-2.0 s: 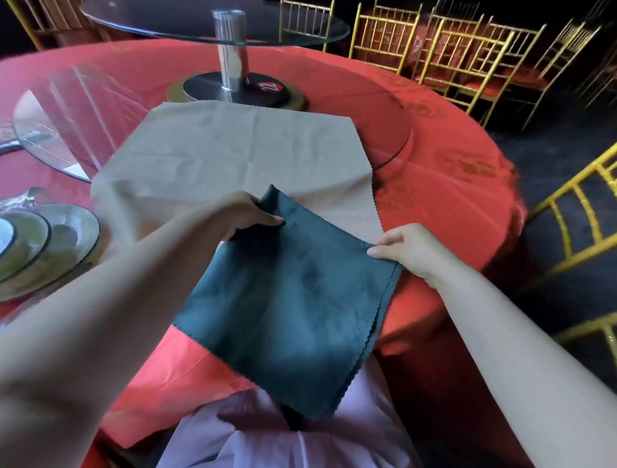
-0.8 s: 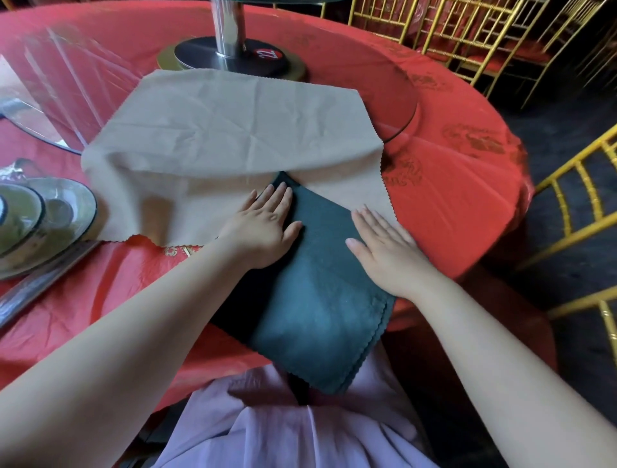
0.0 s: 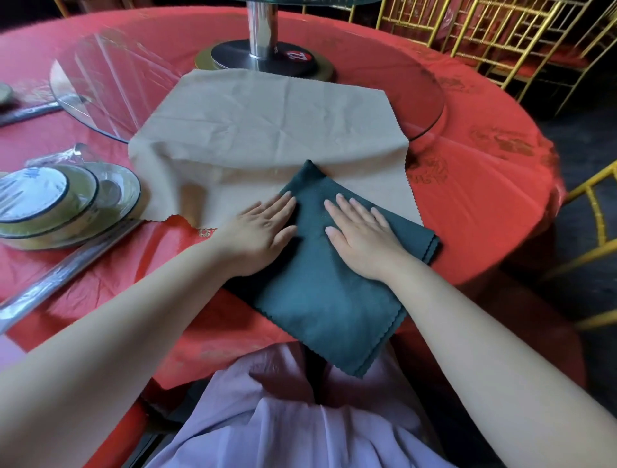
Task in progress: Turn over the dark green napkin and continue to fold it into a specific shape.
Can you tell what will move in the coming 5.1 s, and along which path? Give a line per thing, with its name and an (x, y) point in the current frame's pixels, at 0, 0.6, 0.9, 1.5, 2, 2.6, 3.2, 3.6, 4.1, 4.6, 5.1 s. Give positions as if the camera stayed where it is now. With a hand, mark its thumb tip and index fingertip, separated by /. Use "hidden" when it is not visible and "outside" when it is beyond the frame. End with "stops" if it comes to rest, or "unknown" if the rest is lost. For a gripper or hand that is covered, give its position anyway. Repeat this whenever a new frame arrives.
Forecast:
dark green napkin: (318, 270) (318, 270) (318, 270) (334, 288) (331, 275) (328, 262) (321, 258) (322, 260) (322, 261) (321, 261) (327, 262)
left hand: (301, 226)/(295, 194) (311, 333)/(322, 290) (302, 341)/(308, 306) (310, 312)/(300, 307) (291, 254)/(279, 239) (252, 245)/(238, 216) (244, 238)/(230, 226) (233, 239)/(227, 234) (222, 239)/(218, 238) (219, 249)/(237, 235) (296, 234)/(284, 202)
right hand: (329, 226)/(327, 198) (352, 298)/(349, 280) (384, 331)/(375, 301) (382, 301)/(390, 304) (348, 228)/(360, 236) (359, 219)/(363, 213) (350, 202)/(353, 203) (358, 200)/(365, 199) (353, 199)/(358, 191) stops

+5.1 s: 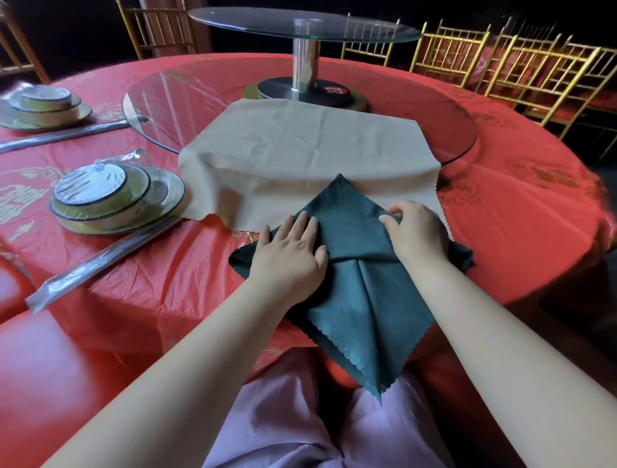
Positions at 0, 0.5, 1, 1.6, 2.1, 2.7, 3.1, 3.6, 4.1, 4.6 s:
dark green napkin: (354, 265) (336, 271) (356, 265) (356, 265) (356, 265) (356, 265) (346, 265) (345, 257) (342, 246) (346, 244)
left hand: (323, 242)/(314, 212) (319, 242)/(312, 209) (337, 251)/(316, 210) (295, 245)/(287, 210) (318, 315)/(328, 292) (325, 340)/(331, 319) (326, 327)/(328, 325) (308, 236)/(311, 243) (266, 250)/(248, 237) (326, 236)/(312, 228)
right hand: (385, 214)/(390, 209) (328, 246)/(318, 219) (378, 248)/(369, 219) (413, 244)/(403, 215) (367, 300)/(355, 288) (357, 346)/(350, 332) (363, 332)/(349, 304) (348, 260)/(353, 257) (333, 211)/(339, 215) (342, 202)/(346, 216)

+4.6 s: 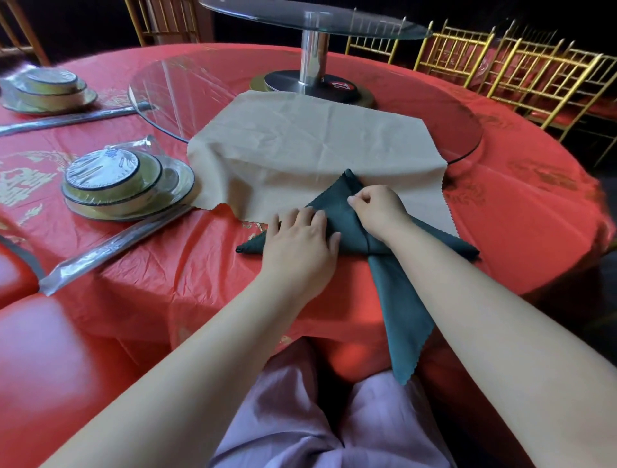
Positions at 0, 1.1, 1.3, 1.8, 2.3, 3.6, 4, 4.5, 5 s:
dark green napkin: (355, 237) (363, 238) (363, 238) (386, 231) (391, 225) (362, 232) (365, 242) (369, 242) (379, 243)
left hand: (337, 229)/(321, 221) (294, 240)/(283, 207) (328, 240)/(331, 195) (379, 281)/(391, 264) (375, 219)/(374, 227) (256, 223)/(250, 226) (254, 231)/(243, 234) (271, 237)/(249, 235) (388, 250)/(361, 240)
right hand: (351, 196)/(353, 211) (370, 217)/(376, 192) (406, 244)/(401, 210) (434, 245)/(421, 222) (472, 234)/(443, 227) (448, 245)/(458, 261) (449, 260)/(471, 276) (449, 267)/(470, 276) (427, 257)/(438, 243)

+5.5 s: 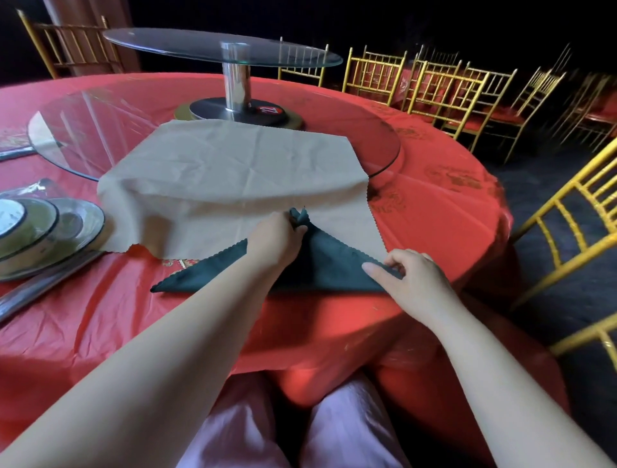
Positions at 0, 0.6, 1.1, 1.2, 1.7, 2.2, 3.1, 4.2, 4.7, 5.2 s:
dark green napkin: (310, 262) (315, 262) (274, 260) (274, 260) (274, 260) (274, 260) (274, 260) (274, 260) (287, 247) (282, 253)
left hand: (302, 224)/(294, 229) (299, 223)/(290, 217) (281, 241)/(272, 238) (266, 254)/(261, 230) (224, 272)/(219, 236) (284, 258)/(282, 220) (315, 266)/(304, 226) (303, 253)/(304, 224) (331, 276)/(305, 243) (343, 280)/(318, 265)
right hand: (366, 265)/(382, 273) (386, 279)/(409, 297) (307, 261)/(300, 251) (279, 264)/(273, 238) (281, 272)/(277, 240) (289, 258)/(287, 230) (317, 242)/(314, 216) (386, 270)/(372, 243) (362, 292)/(355, 284) (362, 262)/(368, 274)

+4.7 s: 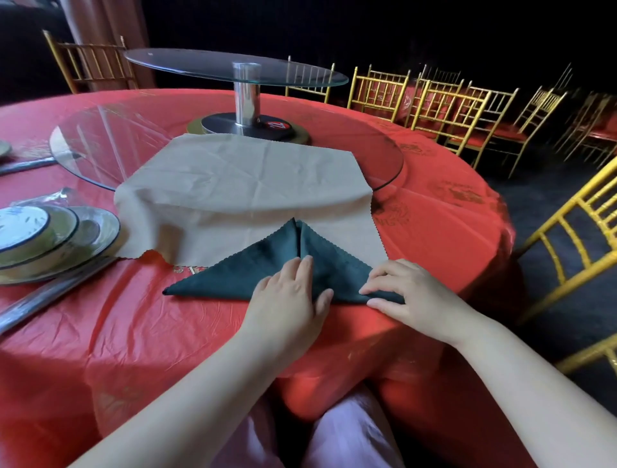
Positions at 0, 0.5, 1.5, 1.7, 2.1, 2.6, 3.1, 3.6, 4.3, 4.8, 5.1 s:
dark green napkin: (294, 256) (289, 262) (265, 236) (258, 245) (250, 257) (261, 246) (244, 259) stops
left hand: (335, 286)/(311, 254) (347, 290)/(323, 275) (289, 260)/(295, 270) (250, 244)/(214, 222) (195, 246)/(193, 244) (269, 262)/(269, 248) (289, 277)/(245, 241) (256, 274)/(232, 240) (262, 279)/(268, 242) (261, 275)/(238, 242) (240, 275)/(207, 244)
right hand: (365, 303)/(359, 294) (365, 273)/(371, 284) (313, 247)/(300, 244) (305, 241)/(297, 238) (291, 238)/(299, 242) (287, 233)/(298, 240) (264, 266)/(247, 244) (269, 279)/(253, 249) (281, 283)/(282, 231) (293, 250)/(289, 231) (294, 252)/(298, 227)

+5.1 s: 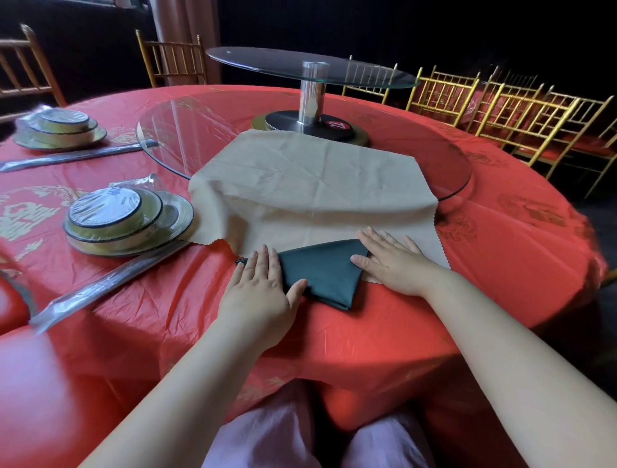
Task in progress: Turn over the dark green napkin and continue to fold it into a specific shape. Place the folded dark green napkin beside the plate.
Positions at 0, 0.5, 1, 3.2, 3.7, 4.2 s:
dark green napkin: (318, 270) (318, 270) (323, 263) outside (43, 152) (52, 152)
left hand: (301, 274)/(272, 239) (323, 286)/(332, 245) (313, 294)/(318, 279) unknown
right hand: (354, 257)/(358, 232) (326, 308)/(319, 274) (330, 283)/(331, 273) (36, 91)/(40, 89) (121, 167)/(118, 161) (129, 144)/(127, 134)

